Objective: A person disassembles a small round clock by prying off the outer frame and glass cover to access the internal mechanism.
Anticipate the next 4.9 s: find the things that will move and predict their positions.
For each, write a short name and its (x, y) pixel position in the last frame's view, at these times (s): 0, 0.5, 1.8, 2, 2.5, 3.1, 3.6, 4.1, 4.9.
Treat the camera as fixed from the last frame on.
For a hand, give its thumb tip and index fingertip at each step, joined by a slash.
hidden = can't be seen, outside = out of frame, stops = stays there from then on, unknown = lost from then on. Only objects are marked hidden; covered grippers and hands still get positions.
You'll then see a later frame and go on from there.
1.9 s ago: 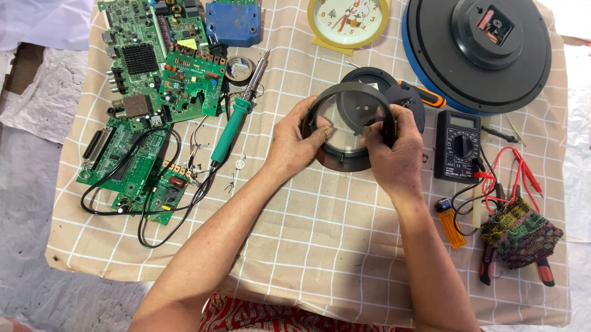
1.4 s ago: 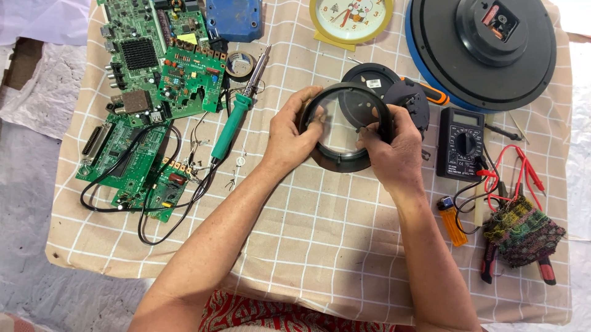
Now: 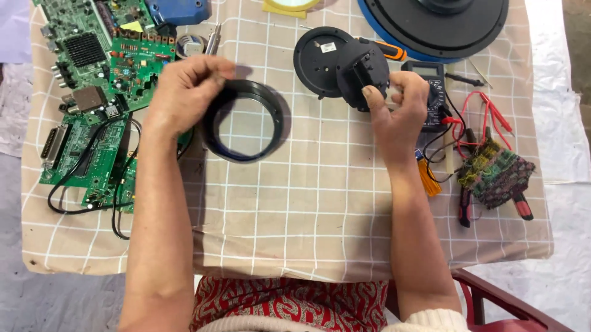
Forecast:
black ring frame with glass cover: (244, 120) (227, 114) stops
round clock dial in black housing: (362, 75) (368, 75) (340, 99) (327, 108) (324, 104) (324, 105) (323, 110) stops
long black clock hand: hidden hidden (350, 91) (337, 100) (330, 95) (328, 92) (322, 98) (314, 97) (314, 99)
short black clock hand: hidden hidden (340, 90) (326, 100) (321, 97) (318, 98) (316, 108) (324, 102) (325, 104)
left hand: (225, 80)/(233, 67) (349, 147)/(354, 133) (326, 118)/(323, 94) (320, 106)/(324, 102) (324, 111)/(318, 106) (327, 111)/(319, 113) (327, 114)/(319, 109) (324, 118)/(313, 104) (323, 120)/(312, 107)
right hand: (368, 88)/(388, 77) (345, 110)/(390, 57) (399, 89)/(352, 86) (379, 90)/(337, 94) (371, 89)/(345, 94) (370, 92)/(347, 101) (367, 91)/(357, 97) (342, 106)/(356, 82) (326, 117)/(352, 83)

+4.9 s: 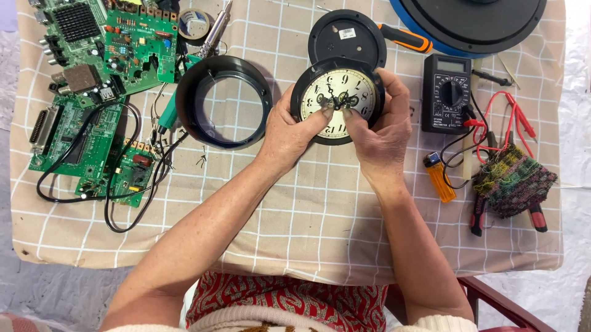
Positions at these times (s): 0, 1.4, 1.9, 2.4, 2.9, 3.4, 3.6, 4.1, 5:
round clock dial in black housing: (337, 101) (337, 100) (338, 102) (340, 111) (341, 110) (341, 115) (340, 115) (342, 104) (323, 106)
long black clock hand: (331, 90) (331, 88) (331, 91) (329, 104) (330, 102) (329, 109) (329, 110) (342, 88) (315, 94)
short black clock hand: (343, 97) (343, 95) (343, 97) (341, 106) (344, 105) (342, 111) (341, 112) (350, 94) (327, 99)
left hand: (339, 116)/(328, 100) (342, 112)/(331, 97) (333, 103)/(330, 85) (294, 88)/(314, 100) (294, 88)/(317, 95) (291, 93)/(310, 92) (291, 89)/(302, 105) (283, 79)/(310, 107) (265, 70)/(323, 69)
right hand: (342, 111)/(377, 74) (365, 99)/(383, 79) (372, 99)/(388, 87) (376, 101)/(383, 100) (377, 100)/(385, 101) (374, 110)/(382, 112) (372, 111)/(379, 113) (379, 92)/(388, 92) (368, 97)/(376, 92)

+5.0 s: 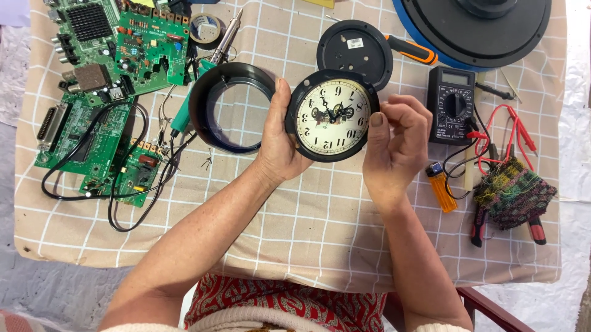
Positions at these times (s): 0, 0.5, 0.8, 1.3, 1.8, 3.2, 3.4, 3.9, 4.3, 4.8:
round clock dial in black housing: (332, 115) (327, 103) (328, 108) (341, 133) (351, 118) (320, 113) (324, 119) (330, 128) (332, 128) (336, 128)
long black clock hand: (325, 103) (320, 94) (322, 98) (342, 120) (360, 106) (329, 128) (333, 136) stops
short black clock hand: (337, 109) (332, 97) (334, 101) (351, 128) (364, 120) (317, 125) (321, 132) (325, 140) stops
left hand: (278, 78)/(333, 79) (268, 74)/(321, 71) (273, 75)/(326, 74) (296, 83)/(348, 93) (316, 95)/(339, 101) (292, 88)/(330, 87) (293, 88)/(331, 89) (296, 86)/(333, 89) (298, 85)/(336, 90) (301, 87)/(337, 93)
right hand: (378, 108)/(386, 104) (355, 121)/(360, 121) (361, 117)/(366, 116) (377, 109)/(380, 96) (389, 99)/(383, 98) (388, 105)/(384, 120) (366, 115)/(377, 109) (344, 129)/(346, 125) stops

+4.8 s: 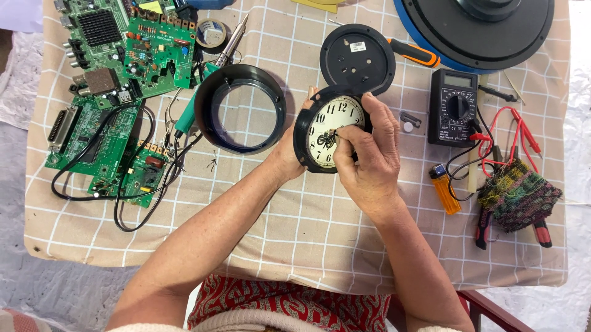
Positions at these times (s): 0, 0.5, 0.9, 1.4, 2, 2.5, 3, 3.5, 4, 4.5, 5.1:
round clock dial in black housing: (334, 130) (328, 127) (330, 130) (330, 132) (331, 132) (330, 132) (347, 119) (342, 115) (337, 110) (335, 114) (341, 113)
long black clock hand: (333, 141) (335, 142) (336, 148) (336, 149) (337, 148) (336, 147) (351, 134) (346, 131) (343, 126) (338, 125) hidden
short black clock hand: (328, 142) (324, 138) (325, 142) (325, 144) (327, 144) (326, 143) (341, 129) (336, 127) (332, 121) (329, 125) hidden
left hand: (300, 90)/(336, 96) (301, 88)/(336, 95) (303, 87)/(338, 95) (304, 88)/(339, 97) (304, 88)/(339, 99) (305, 88)/(339, 100) (301, 88)/(342, 103) (322, 108)/(333, 118) (315, 109)/(324, 119) (323, 110)/(331, 111) (329, 116)/(337, 106)
right hand: (345, 131)/(341, 129) (365, 121)/(369, 111) (358, 121)/(373, 104) (361, 120)/(374, 106) (363, 119)/(376, 107) (361, 120)/(375, 107) (378, 111)/(391, 98) (372, 107)/(387, 94) (360, 119)/(360, 112) (345, 122)/(343, 116) (347, 122)/(343, 118)

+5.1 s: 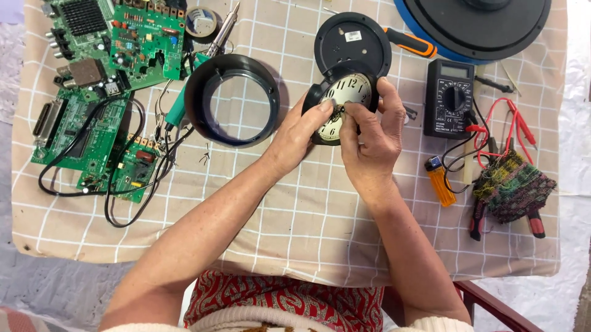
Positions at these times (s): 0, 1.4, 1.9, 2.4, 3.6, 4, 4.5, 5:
round clock dial in black housing: (343, 101) (349, 101) (349, 103) (347, 102) (334, 90) (335, 85) (336, 88) (347, 100)
long black clock hand: hidden hidden hidden hidden (366, 118) (330, 174) (316, 173) (316, 173)
short black clock hand: hidden hidden hidden hidden (329, 101) (331, 97) (331, 100) (342, 111)
left hand: (331, 105)/(338, 94) (346, 122)/(345, 83) (345, 121)/(343, 84) (343, 118)/(342, 82) (312, 92)/(323, 85) (307, 91)/(315, 80) (313, 92)/(322, 83) (333, 107)/(340, 81)
right hand: (348, 112)/(345, 107) (354, 114)/(354, 114) (354, 115)/(354, 115) (348, 115)/(352, 109) (373, 113)/(374, 114) (335, 167)/(329, 168) (346, 137)/(346, 136) (357, 112)/(356, 105)

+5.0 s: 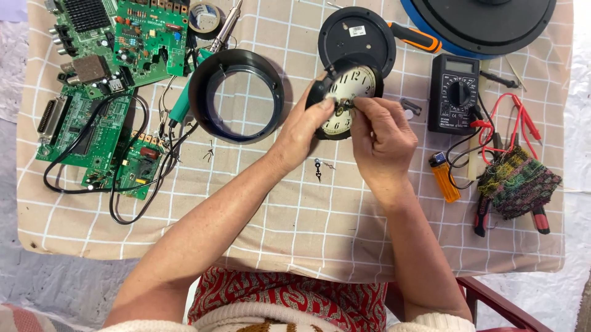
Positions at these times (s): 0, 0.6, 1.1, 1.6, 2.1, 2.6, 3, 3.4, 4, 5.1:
round clock dial in black housing: (347, 96) (350, 98) (349, 97) (349, 100) (340, 93) (336, 86) (337, 85) (340, 91) (332, 84) (334, 86)
short black clock hand: (343, 107) (348, 108) (347, 108) (347, 110) (343, 131) (322, 160) (324, 162) (324, 162) (321, 161) (314, 164)
left hand: (334, 103)/(340, 76) (340, 110)/(344, 75) (337, 109)/(343, 76) (341, 110)/(348, 76) (331, 92)/(341, 76) (317, 87)/(327, 82) (321, 87)/(330, 85) (310, 89)/(319, 105) (322, 84)/(327, 77) (321, 86)/(328, 82)
right hand: (358, 107)/(357, 101) (356, 113)/(355, 108) (356, 112)/(354, 100) (353, 114)/(352, 108) (353, 133)/(345, 125) (334, 161)/(333, 164) (338, 151)/(329, 149) (371, 93)/(393, 77) (331, 163)/(327, 157) (327, 165)/(326, 171)

